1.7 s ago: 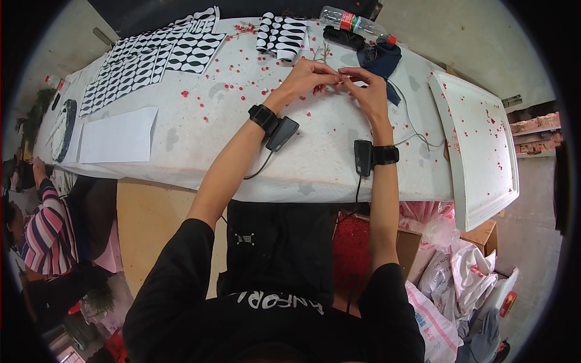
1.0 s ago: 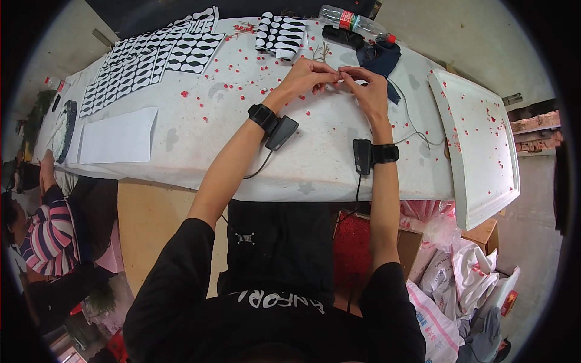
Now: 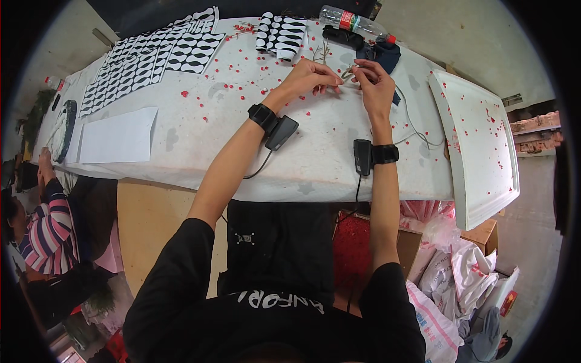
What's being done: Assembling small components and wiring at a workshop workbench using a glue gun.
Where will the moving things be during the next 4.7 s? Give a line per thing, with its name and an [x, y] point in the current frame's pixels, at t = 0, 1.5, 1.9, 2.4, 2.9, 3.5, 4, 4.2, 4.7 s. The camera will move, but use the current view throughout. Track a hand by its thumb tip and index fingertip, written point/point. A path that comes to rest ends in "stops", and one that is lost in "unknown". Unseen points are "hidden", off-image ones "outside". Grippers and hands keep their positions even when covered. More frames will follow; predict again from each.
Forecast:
left hand: [338, 80]/[341, 82] [338, 70]/[339, 78] [337, 66]/[339, 78] [338, 71]/[339, 82] stops
right hand: [354, 68]/[355, 62] [344, 73]/[345, 64] [347, 71]/[346, 66] [351, 69]/[352, 65] [354, 70]/[354, 66] [348, 73]/[348, 66] [353, 67]/[346, 70] [347, 72]/[344, 72] [343, 74]/[344, 73]

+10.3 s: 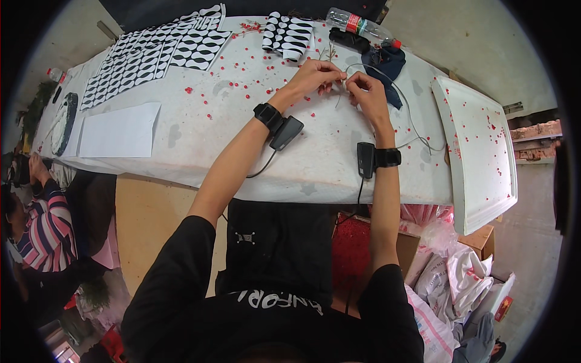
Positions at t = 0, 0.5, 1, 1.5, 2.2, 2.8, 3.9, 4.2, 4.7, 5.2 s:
right hand: [347, 84]/[348, 88] [347, 79]/[348, 82] [350, 76]/[350, 76] [351, 78]/[348, 78] [350, 83]/[350, 81] [349, 83]/[351, 81] [345, 82]/[347, 84] [344, 82]/[346, 85] [346, 82]/[347, 84] [347, 82]/[349, 80]

